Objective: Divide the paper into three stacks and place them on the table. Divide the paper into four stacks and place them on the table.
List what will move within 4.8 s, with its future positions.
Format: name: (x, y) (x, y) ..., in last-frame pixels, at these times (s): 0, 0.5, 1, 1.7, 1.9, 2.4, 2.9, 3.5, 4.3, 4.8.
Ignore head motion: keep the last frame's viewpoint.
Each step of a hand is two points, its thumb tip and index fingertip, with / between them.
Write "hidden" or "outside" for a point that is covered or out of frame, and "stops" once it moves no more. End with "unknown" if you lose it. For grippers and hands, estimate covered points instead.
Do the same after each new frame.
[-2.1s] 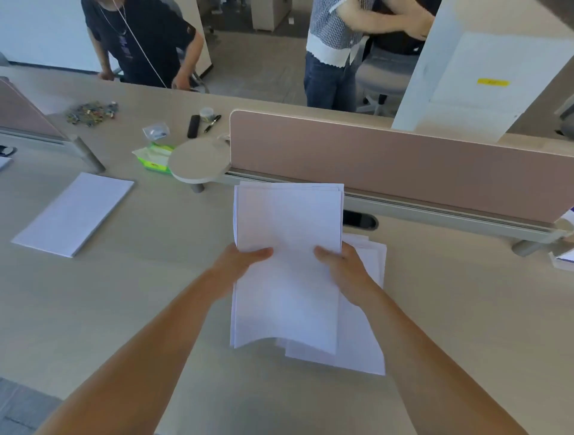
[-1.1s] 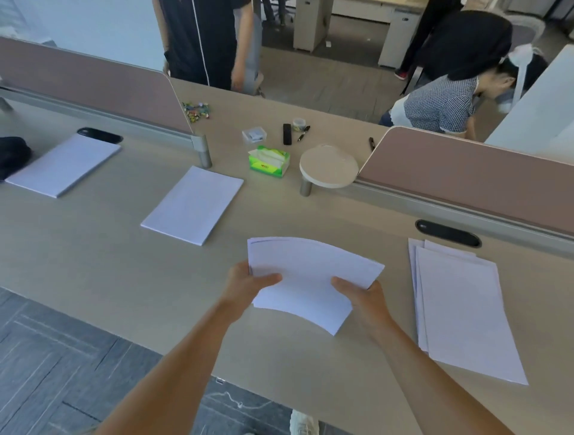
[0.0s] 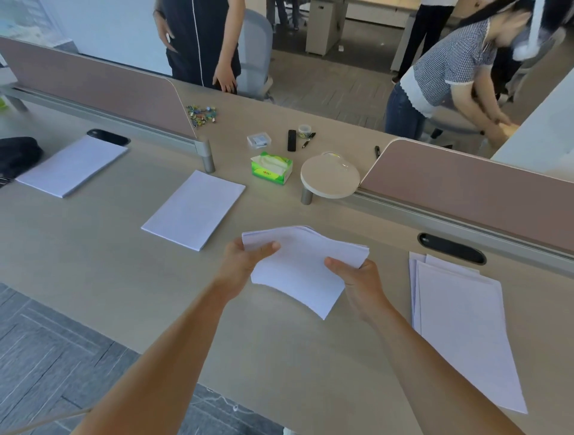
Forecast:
stack of white paper: (301, 267) (302, 263) (298, 269) (301, 239) (288, 241) (273, 256) (276, 246) (274, 236) (267, 231) (267, 231)
left hand: (279, 244)/(279, 237) (272, 222)/(276, 233) (255, 214)/(258, 232) (275, 218)/(272, 229) (256, 213)/(247, 230) (247, 224)/(242, 237) (249, 222)/(245, 226) (253, 213)/(239, 216) (326, 235)/(322, 240) (424, 298)/(422, 306)
right hand: (324, 261)/(327, 255) (325, 259)/(327, 252) (321, 266)/(324, 259) (336, 216)/(334, 211) (321, 213)/(321, 212) (297, 248)/(294, 244) (298, 237)/(294, 237) (298, 233)/(304, 235) (379, 247)/(378, 247) (541, 371)/(540, 374)

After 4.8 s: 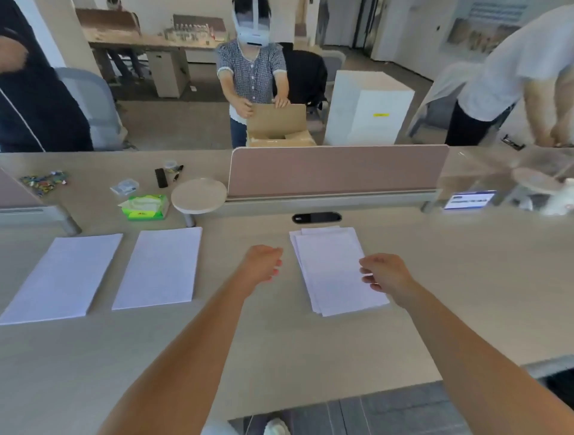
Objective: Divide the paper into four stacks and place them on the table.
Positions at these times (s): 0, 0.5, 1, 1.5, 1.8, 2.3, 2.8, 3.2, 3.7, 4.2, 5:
stack of white paper: hidden hidden hidden (343, 268) (344, 268) (342, 270) (340, 270) (338, 269) (337, 269) (333, 248) (265, 261)
left hand: (281, 251)/(281, 257) (285, 246)/(299, 263) (308, 257)/(309, 268) (312, 255)/(305, 271) (311, 256)/(313, 269) (313, 252)/(309, 271) (312, 250)/(302, 273) (313, 257)/(310, 271) (313, 256)/(306, 274) (316, 240)/(309, 260) (256, 272)/(243, 268)
right hand: (359, 263)/(361, 266) (375, 267)/(379, 270) (372, 259)/(379, 259) (366, 255)/(370, 259) (366, 254)/(367, 261) (366, 258)/(366, 262) (359, 259)/(364, 262) (356, 259)/(359, 265) (351, 253)/(355, 257) (349, 235)/(343, 236) (285, 257)/(284, 250)

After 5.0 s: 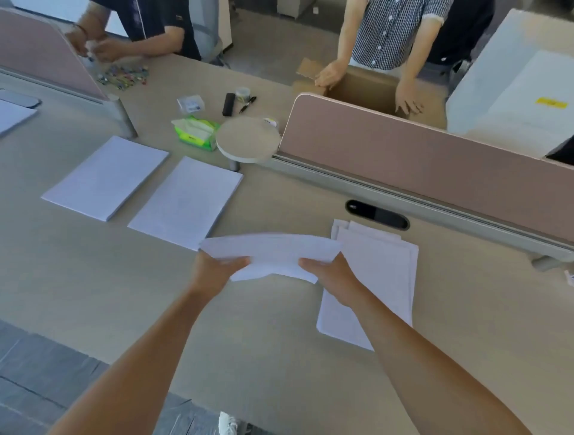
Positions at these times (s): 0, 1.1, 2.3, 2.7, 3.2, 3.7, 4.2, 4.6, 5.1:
stack of white paper: (272, 254) (302, 268) (472, 335) (425, 285) (403, 256) (386, 261) (387, 256) (388, 278) (372, 271)
loose pile of white paper: (372, 283) (381, 290) (501, 347) (492, 337) stops
left hand: (254, 262)/(245, 249) (277, 252)/(277, 254) (463, 311)/(449, 305) (432, 273)/(423, 264) (389, 252)/(369, 249) (374, 262)/(360, 248) (375, 262)/(359, 256) (379, 254)/(363, 255) (355, 243)/(345, 253)
right hand: (298, 259)/(300, 251) (383, 263)/(399, 285) (529, 342)/(547, 362) (452, 261)/(446, 266) (421, 266)/(423, 261) (420, 277)/(426, 294) (419, 276)/(432, 291) (419, 263)/(416, 269) (406, 263)/(403, 274)

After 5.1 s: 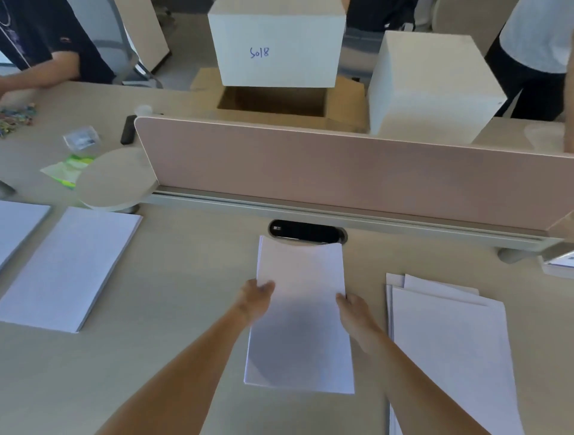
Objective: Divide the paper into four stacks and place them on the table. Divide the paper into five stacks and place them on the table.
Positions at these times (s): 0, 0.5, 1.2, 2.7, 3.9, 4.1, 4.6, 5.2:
stack of white paper: hidden hidden hidden (458, 385) (446, 377) (449, 378) stops
left hand: (273, 282)/(268, 293) (278, 274)/(257, 269) (256, 298)/(260, 315) (420, 324)/(402, 337) (407, 333)/(399, 343) (410, 334)/(403, 344) (407, 333)/(396, 342) (415, 337)/(400, 344)
right hand: (339, 294)/(337, 308) (333, 295)/(344, 305) (356, 318)/(370, 332) (496, 350)/(506, 368) (480, 359)/(494, 342) (480, 360)/(499, 338) (481, 360)/(492, 349) (479, 350)/(486, 348)

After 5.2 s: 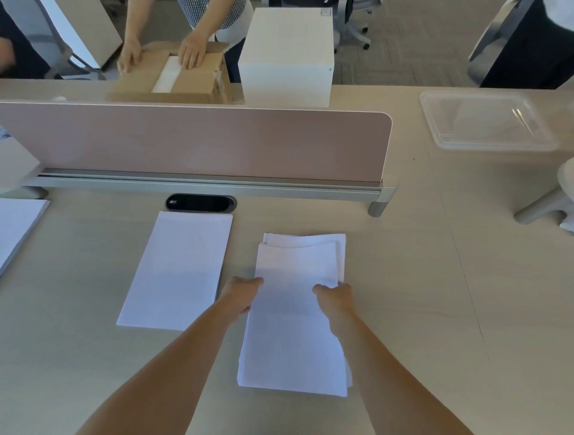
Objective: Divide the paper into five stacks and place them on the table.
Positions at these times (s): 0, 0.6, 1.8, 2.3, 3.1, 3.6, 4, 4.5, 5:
stack of white paper: (294, 314) (286, 317) (463, 338) (519, 296) (514, 292) (522, 277) (506, 274) (509, 286) (505, 298)
left hand: (263, 280)/(259, 290) (255, 282)/(248, 294) (391, 287)/(378, 295) (460, 295)/(443, 275) (461, 280)/(448, 268) (473, 261)/(454, 245) (464, 258)/(453, 244) (450, 223)/(448, 234) (447, 230)/(429, 250)
right hand: (317, 286)/(335, 287) (319, 294)/(313, 293) (504, 374)/(502, 310) (520, 315)/(535, 297) (523, 293)/(528, 276) (524, 272)/(518, 254) (515, 266)/(511, 260) (507, 265)/(505, 261) (503, 275)/(498, 264)

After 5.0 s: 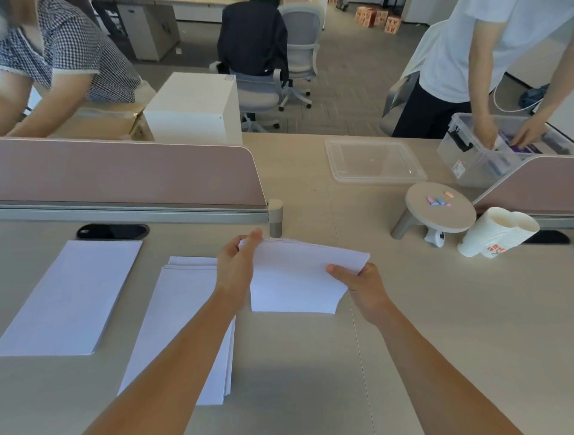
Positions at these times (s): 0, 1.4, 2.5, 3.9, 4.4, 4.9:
stack of white paper: (299, 276) (299, 285) (292, 287) (268, 291) stops
stack of white paper: hidden hidden hidden (176, 329) (163, 316) (148, 251)
left hand: (261, 227)/(261, 248) (276, 265)/(278, 262) (254, 267)/(248, 268) (155, 300)/(154, 306) (142, 286)/(137, 290) (117, 250)/(119, 241)
right hand: (327, 267)/(327, 259) (322, 259)/(323, 259) (317, 269)/(331, 272) (200, 301)/(206, 307) (198, 291)/(191, 281) (190, 246)/(187, 234)

